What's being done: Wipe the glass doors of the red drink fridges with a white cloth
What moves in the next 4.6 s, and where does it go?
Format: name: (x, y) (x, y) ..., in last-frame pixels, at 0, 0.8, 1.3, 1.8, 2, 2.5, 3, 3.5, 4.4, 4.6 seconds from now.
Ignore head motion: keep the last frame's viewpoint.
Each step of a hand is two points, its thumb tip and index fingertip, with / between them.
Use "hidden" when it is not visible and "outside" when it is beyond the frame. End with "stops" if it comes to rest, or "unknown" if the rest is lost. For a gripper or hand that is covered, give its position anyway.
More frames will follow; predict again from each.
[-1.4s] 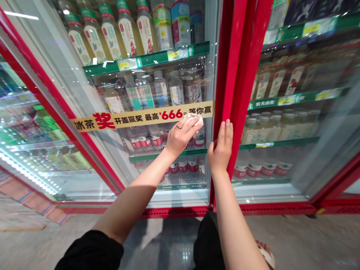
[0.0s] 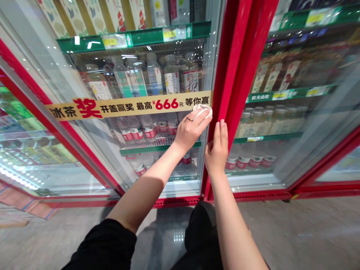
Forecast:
white cloth: (202, 113) (179, 126) (170, 124) (159, 119) (151, 127) (145, 124) (138, 124) (126, 122) (97, 131) (95, 122)
left hand: (203, 122)/(211, 117) (179, 133)/(187, 129) (170, 134)/(178, 129) (160, 128)/(168, 122) (152, 134)/(159, 130) (145, 133)/(153, 127) (139, 132)/(145, 127) (126, 131)/(134, 124) (98, 136)/(104, 132) (94, 128)/(101, 122)
right hand: (214, 142)/(219, 122) (198, 144)/(194, 123) (191, 143)/(184, 123) (183, 142)/(176, 125) (180, 143)/(172, 125) (171, 143)/(160, 127) (158, 143)/(148, 124) (150, 143)/(138, 123) (134, 146)/(119, 127) (130, 148)/(112, 131)

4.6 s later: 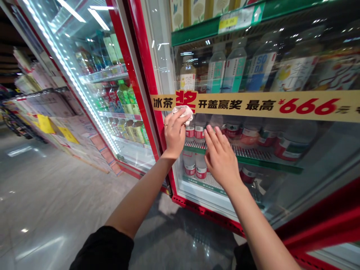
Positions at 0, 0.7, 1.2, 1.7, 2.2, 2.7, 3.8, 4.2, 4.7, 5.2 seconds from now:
white cloth: (183, 116) (171, 120) (160, 119) (161, 121) (164, 117) (175, 120) (188, 119) (192, 119) (197, 117) (203, 119)
left hand: (180, 121)/(189, 116) (169, 126)/(176, 121) (159, 125)/(163, 118) (159, 128)/(162, 122) (163, 124)/(167, 117) (174, 126)/(181, 121) (187, 125)/(192, 118) (188, 126)/(197, 119) (192, 124)/(202, 118) (197, 126)/(209, 121)
right hand: (209, 151)/(206, 129) (197, 151)/(193, 130) (201, 153)/(197, 133) (203, 154)/(198, 134) (204, 154)/(199, 134) (211, 153)/(208, 132) (231, 156)/(235, 130) (226, 156)/(229, 130) stops

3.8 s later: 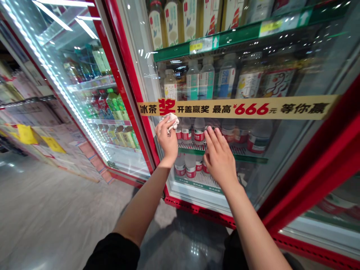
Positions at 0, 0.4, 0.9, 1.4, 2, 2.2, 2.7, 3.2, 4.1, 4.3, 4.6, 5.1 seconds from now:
white cloth: (172, 122) (174, 122) (179, 120) (183, 121) (186, 121) (185, 126) (186, 127) (191, 126) (202, 122) (196, 127) (206, 123) (215, 124)
left hand: (171, 127)/(174, 121) (172, 128)/(179, 122) (175, 127)/(183, 121) (179, 128)/(188, 123) (183, 127)/(192, 123) (183, 132)/(191, 127) (185, 133)/(193, 129) (189, 132)/(197, 128) (199, 127)/(208, 125) (195, 132)/(203, 129) (203, 128)/(213, 126) (211, 129)/(222, 127)
right hand: (208, 151)/(206, 129) (204, 151)/(202, 130) (203, 151)/(201, 130) (205, 151)/(202, 130) (209, 151)/(205, 130) (209, 152)/(206, 130) (209, 151)/(206, 131) (213, 151)/(212, 128) (218, 151)/(219, 127) (221, 151)/(222, 127) (223, 152)/(225, 129) (230, 154)/(233, 129)

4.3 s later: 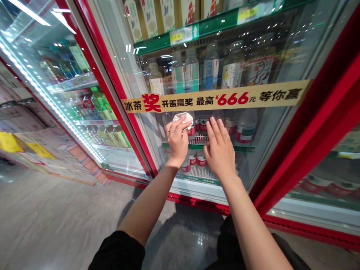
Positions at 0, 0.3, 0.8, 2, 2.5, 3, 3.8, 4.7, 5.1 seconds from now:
white cloth: (183, 121) (192, 117) (201, 117) (202, 122) (208, 122) (213, 118) (231, 109) (243, 120) (255, 112)
left hand: (183, 126)/(190, 123) (190, 122)/(199, 119) (198, 122)/(208, 119) (201, 127)/(210, 125) (207, 127)/(217, 125) (210, 123)/(221, 121) (226, 118)/(239, 115) (240, 125)/(254, 124) (250, 117)/(264, 115)
right hand: (209, 143)/(207, 120) (211, 145)/(210, 121) (217, 145)/(217, 121) (222, 146)/(225, 121) (227, 147)/(230, 121) (236, 146)/(242, 120) (252, 147)/(265, 120) (262, 148)/(276, 121) (277, 149)/(289, 121)

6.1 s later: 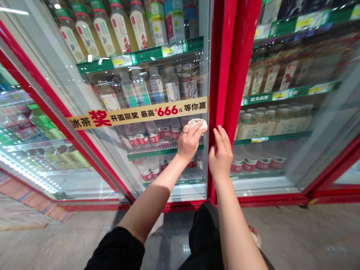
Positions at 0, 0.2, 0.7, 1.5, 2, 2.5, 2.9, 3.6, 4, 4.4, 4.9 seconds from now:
white cloth: (198, 126) (204, 135) (202, 133) (187, 121) (177, 124) (158, 131) (161, 140) (147, 133) (150, 133) (146, 138) (145, 136)
left hand: (200, 132)/(207, 128) (207, 141)/(211, 141) (204, 140)/(209, 140) (186, 129)/(195, 125) (177, 130)/(185, 126) (159, 137)/(166, 133) (161, 146)/(168, 143) (147, 140)/(154, 136) (147, 139)/(150, 131) (136, 150)/(130, 138) (117, 148)/(124, 139)
right hand: (216, 145)/(213, 127) (219, 145)/(214, 129) (219, 145)/(214, 129) (211, 147)/(206, 125) (196, 148)/(189, 128) (192, 149)/(183, 130) (183, 150)/(172, 132) (178, 152)/(165, 134) (158, 144)/(150, 132) (154, 135)/(147, 133) (147, 143)/(138, 132)

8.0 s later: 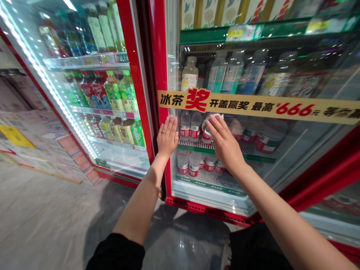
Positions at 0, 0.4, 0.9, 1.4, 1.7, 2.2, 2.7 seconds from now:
white cloth: (213, 124) (205, 128) (195, 127) (189, 128) (183, 119) (174, 114) (168, 115)
left hand: (176, 133)/(176, 119) (169, 131)/(162, 116) (169, 133)/(164, 119) (169, 134)/(163, 121) (169, 135)/(163, 123) (172, 137)/(162, 124) (169, 137)/(158, 126)
right hand: (215, 136)/(207, 120) (208, 139)/(199, 124) (199, 139)/(186, 125) (193, 139)/(180, 125) (186, 130)/(172, 119) (179, 120)/(170, 112) (173, 120)/(165, 111)

